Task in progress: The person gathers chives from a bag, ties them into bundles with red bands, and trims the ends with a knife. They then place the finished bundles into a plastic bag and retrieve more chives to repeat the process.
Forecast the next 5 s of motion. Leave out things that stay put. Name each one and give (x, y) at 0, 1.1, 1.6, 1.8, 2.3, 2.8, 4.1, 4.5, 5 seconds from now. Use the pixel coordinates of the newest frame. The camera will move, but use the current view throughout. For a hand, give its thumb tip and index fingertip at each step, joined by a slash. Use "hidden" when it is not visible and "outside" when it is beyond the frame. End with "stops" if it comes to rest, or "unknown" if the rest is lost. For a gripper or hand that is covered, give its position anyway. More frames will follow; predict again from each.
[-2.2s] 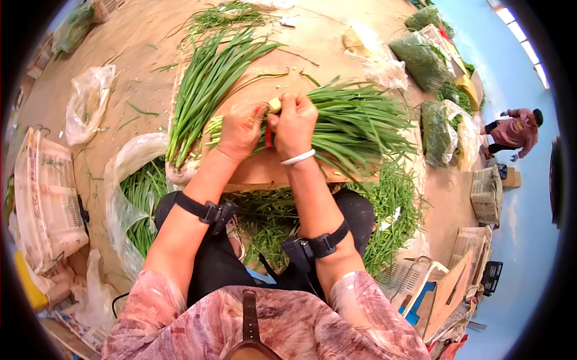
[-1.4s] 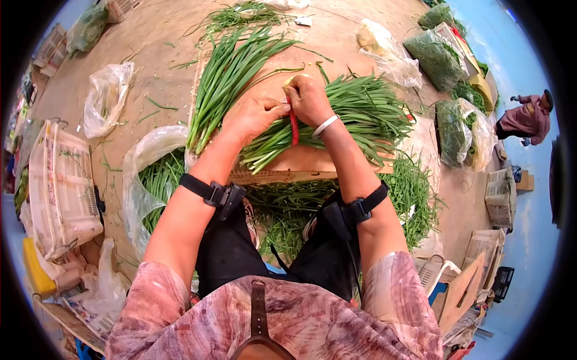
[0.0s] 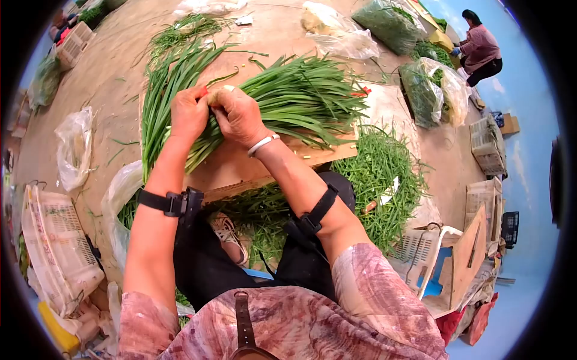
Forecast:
large bundle of chives: (275, 99) (266, 109) (257, 108) (250, 108) (255, 110) (255, 107) (270, 104) (255, 114) (237, 148)
red tie band: (204, 92) (231, 138) (228, 130) (223, 127) (228, 132) (228, 133) (232, 134) (228, 141) (249, 156)
left hand: (208, 93)/(205, 97) (220, 132)/(221, 126) (228, 141)/(228, 130) (222, 138)/(227, 124) (210, 128)/(215, 116) (216, 124)/(211, 112) (219, 109)/(204, 93) (229, 158)/(221, 142) (255, 171)/(249, 147)
right hand: (216, 106)/(217, 103) (225, 110)/(231, 105) (217, 110)/(215, 103) (237, 138)/(240, 122) (236, 128)/(238, 125) (242, 119)/(245, 118) (236, 124)/(237, 122) (210, 110)/(206, 101) (238, 126)/(241, 108)

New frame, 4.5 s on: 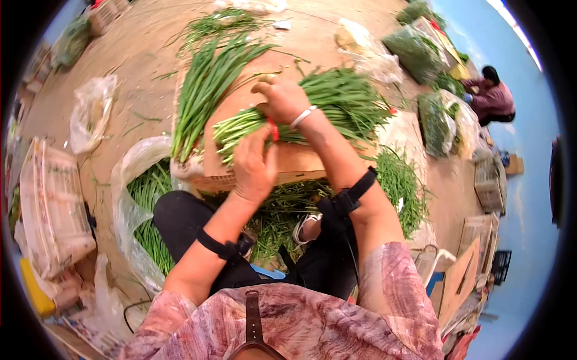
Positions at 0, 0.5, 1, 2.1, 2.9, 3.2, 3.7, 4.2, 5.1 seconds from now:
large bundle of chives: (308, 110) (290, 134) (310, 114) (290, 110) (254, 117) (251, 118) (251, 117) (256, 116) (259, 114)
red tie band: (273, 130) (295, 146) (329, 116) hidden hidden hidden hidden hidden hidden
wooden-handled knife: (399, 206) (399, 206) (399, 206) (376, 230) (388, 170) (364, 129) (357, 128) (351, 119) (387, 150)
left hand: (274, 144)/(271, 128) (301, 160)/(294, 139) (356, 104)/(368, 62) (325, 143)/(330, 95) (324, 137)/(327, 103) (323, 137)/(328, 107) (323, 138)/(328, 109) (323, 136)/(329, 114) (326, 138)/(327, 109)
right hand: (259, 99)/(256, 89) (294, 116)/(296, 102) (418, 159)/(412, 140) (383, 215)/(379, 222) (379, 214)/(376, 213) (365, 177)/(370, 175) (362, 178)/(368, 177) (358, 164)/(358, 147) (378, 180)/(380, 179)

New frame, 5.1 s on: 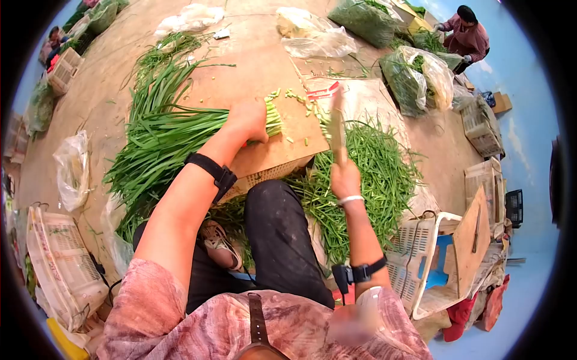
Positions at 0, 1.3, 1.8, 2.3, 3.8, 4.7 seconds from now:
large bundle of chives: (189, 135) (136, 172) hidden hidden hidden hidden
wooden-handled knife: (338, 126) hidden hidden hidden (345, 168) (345, 168)
red tie band: (322, 94) hidden hidden hidden (326, 95) (276, 102)
left hand: (262, 136)/(256, 107) (191, 156)/(142, 108) unknown
right hand: (334, 161)/(338, 160) (294, 90)/(288, 81) (116, 330)/(71, 290) unknown

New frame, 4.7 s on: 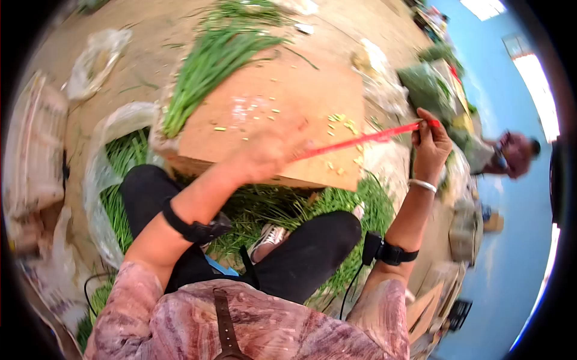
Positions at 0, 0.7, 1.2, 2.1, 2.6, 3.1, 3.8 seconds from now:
red tie band: (365, 139) (266, 117) (270, 114) (265, 117) (253, 121) (253, 112) (253, 112)
small bunch of chives: (207, 72) (198, 73) (213, 76) (280, 94) (268, 85) (287, 92) (287, 92)
left hand: (305, 148)/(302, 126) (243, 149)/(250, 157) (245, 150)/(253, 157) (244, 146)/(251, 149) (218, 146)/(220, 156) (162, 178)/(155, 175) (167, 165)/(148, 162)
right hand: (424, 119)/(421, 109) (198, 77)/(161, 71) (200, 82)/(189, 78) (261, 92)/(261, 73) (244, 103)/(245, 66) (167, 154)/(155, 130) (158, 175)/(166, 174)

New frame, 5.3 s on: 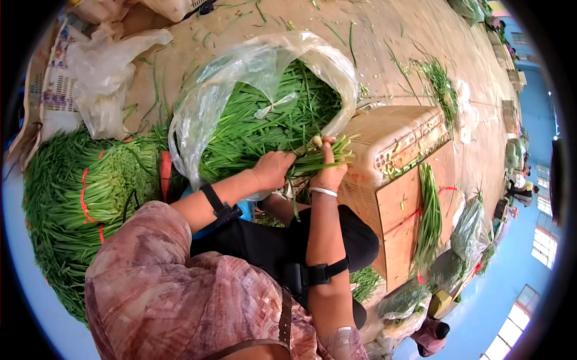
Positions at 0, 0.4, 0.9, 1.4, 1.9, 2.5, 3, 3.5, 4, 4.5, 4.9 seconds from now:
handful of chives: (298, 164) (297, 170) (312, 198) (371, 311) (383, 330) (363, 308) (360, 309) (359, 294) (361, 299) (362, 299) (363, 293)
left hand: (283, 172)/(290, 159) (281, 184)/(286, 172) (286, 137)/(289, 129) (280, 147)/(280, 137) (389, 330)/(414, 311) (362, 316)/(371, 313) (350, 318)/(362, 312) (359, 302)/(369, 296) (356, 309)/(367, 304) (363, 302)/(367, 297) (364, 296)/(372, 289)
right hand: (324, 141)/(326, 135) (308, 157)/(327, 148) (349, 184)/(351, 178) (427, 329)/(434, 321) (413, 333)/(416, 329) (392, 316)/(395, 306) (400, 315)/(400, 308) (404, 342)/(410, 338) (386, 302)/(384, 301) (391, 308)/(385, 307) (393, 321)/(391, 317)

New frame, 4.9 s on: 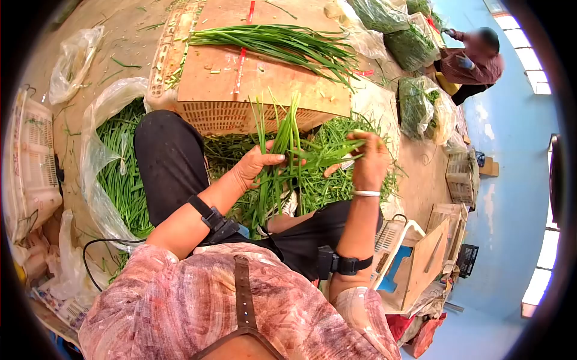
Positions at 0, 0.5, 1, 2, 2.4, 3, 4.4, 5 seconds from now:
handful of chives: (287, 155) (288, 156) (300, 151) (371, 171) (440, 173) (310, 113) (213, 112) (262, 4)
left hand: (284, 155)/(295, 140) (293, 160)/(299, 150) (295, 164)/(298, 147) (313, 157)/(320, 157) (314, 142)/(301, 134) (330, 103)/(337, 91) (199, 67)/(218, 58) (220, 40)/(223, 47)
right hand: (370, 131)/(361, 131) (432, 140)/(425, 140) (334, 125)/(331, 127) (438, 145)/(431, 142) (470, 148)/(464, 145) (313, 64)/(300, 61) (211, 140)/(220, 114) (270, 13)/(270, 8)

